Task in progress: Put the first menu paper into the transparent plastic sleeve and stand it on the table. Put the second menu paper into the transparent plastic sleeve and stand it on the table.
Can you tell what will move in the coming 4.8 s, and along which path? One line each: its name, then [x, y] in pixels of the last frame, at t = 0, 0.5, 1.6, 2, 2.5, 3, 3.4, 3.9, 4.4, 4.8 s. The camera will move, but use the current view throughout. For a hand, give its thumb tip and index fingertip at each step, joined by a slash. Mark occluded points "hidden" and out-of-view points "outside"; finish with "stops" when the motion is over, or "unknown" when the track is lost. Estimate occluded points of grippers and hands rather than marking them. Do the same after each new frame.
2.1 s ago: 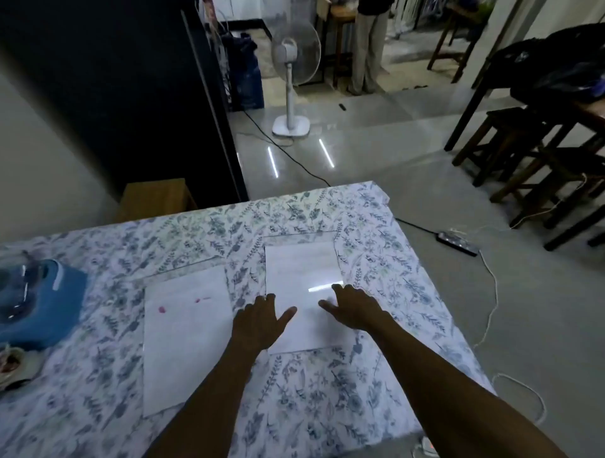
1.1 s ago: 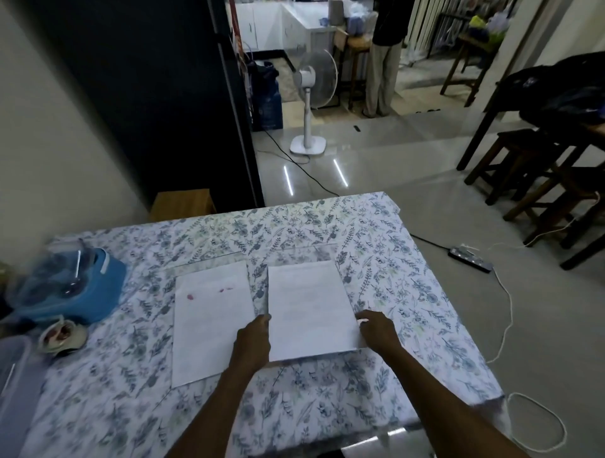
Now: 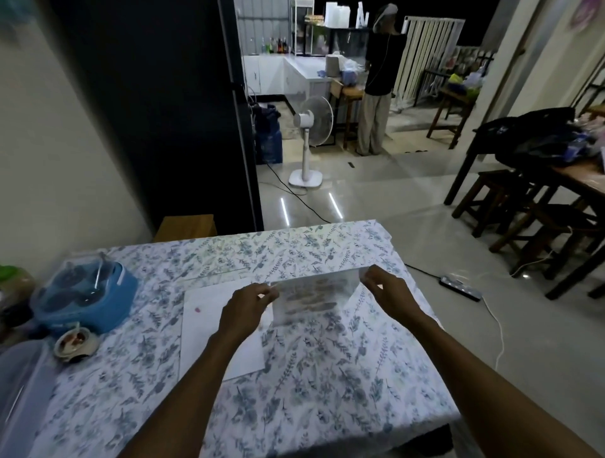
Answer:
Thai food menu in clear stand: [314, 296] [307, 269] stops
Chinese food menu in clear stand: [216, 329] [216, 329] [216, 329] [216, 329] [216, 329] [216, 329] [211, 330] [203, 346] [180, 351] [172, 320]
left hand: [277, 287]/[273, 293] [269, 254]/[267, 262] [271, 254]/[265, 256] [256, 266]/[249, 265] [196, 325]/[190, 325] [183, 365]/[182, 363] [160, 375]/[171, 364] [148, 405]/[155, 387] [115, 371]/[115, 362] [113, 308]/[115, 309]
right hand: [362, 277]/[365, 283] [344, 241]/[343, 245] [342, 250]/[342, 255] [326, 281]/[340, 273] [260, 330]/[275, 319] [243, 363]/[262, 352] [252, 360]/[248, 356] [263, 369]/[252, 355] [229, 339]/[231, 333] [216, 290]/[221, 293]

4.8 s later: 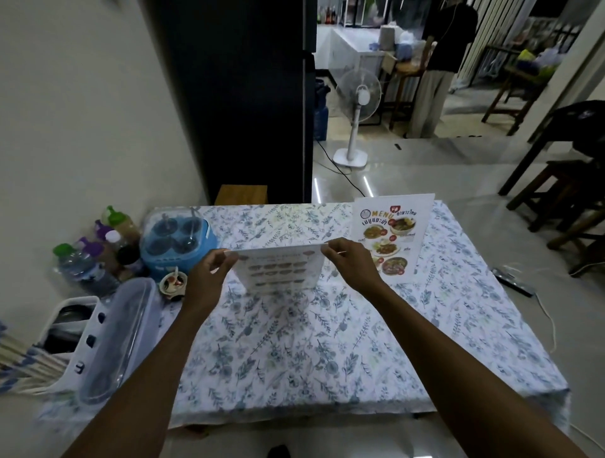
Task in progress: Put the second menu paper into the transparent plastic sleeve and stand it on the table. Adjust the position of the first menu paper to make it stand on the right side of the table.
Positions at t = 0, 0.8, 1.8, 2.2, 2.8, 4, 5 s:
Thai food menu in clear stand: [389, 241] [389, 241] [389, 241] [389, 241] [389, 241] [382, 241] [421, 178]
Chinese food menu in clear stand: [279, 269] [276, 242] stops
left hand: [234, 252]/[235, 253] [240, 222]/[243, 227] [244, 236]/[246, 239] [246, 238]/[237, 240] [284, 237]/[272, 239] [364, 257]/[347, 249] [402, 193]/[389, 186]
right hand: [324, 245]/[324, 249] [311, 213]/[312, 222] [312, 223]/[313, 229] [315, 229]/[316, 229] [344, 237]/[347, 234] [410, 260]/[418, 254] [445, 194]/[443, 194]

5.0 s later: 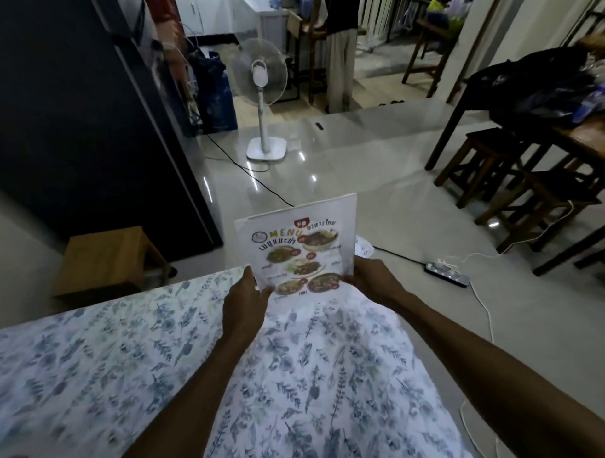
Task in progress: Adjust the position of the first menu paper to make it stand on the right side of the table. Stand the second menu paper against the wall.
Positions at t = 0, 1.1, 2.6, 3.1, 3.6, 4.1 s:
Thai food menu in clear stand: [301, 255] [321, 219] [320, 228] stops
Chinese food menu in clear stand: outside outside outside outside outside [23, 427]
left hand: [276, 281]/[258, 270] [301, 247]/[285, 239] outside outside outside outside
right hand: [340, 273]/[340, 265] [352, 244]/[359, 240] outside/[226, 427] outside outside [118, 443]/[128, 432]

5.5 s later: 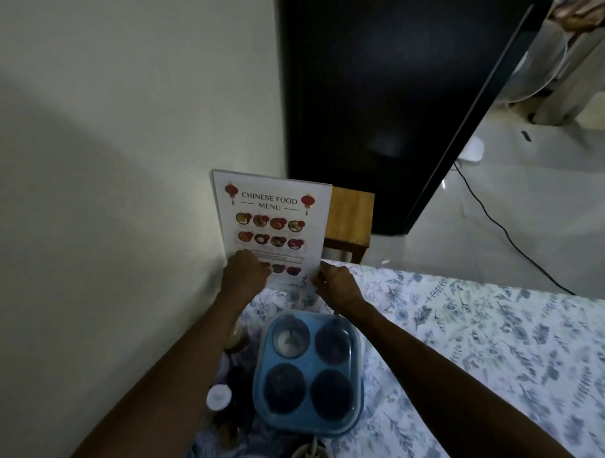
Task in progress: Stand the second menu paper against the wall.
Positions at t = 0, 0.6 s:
right hand: [315, 276]/[314, 271] [314, 291]/[320, 275]

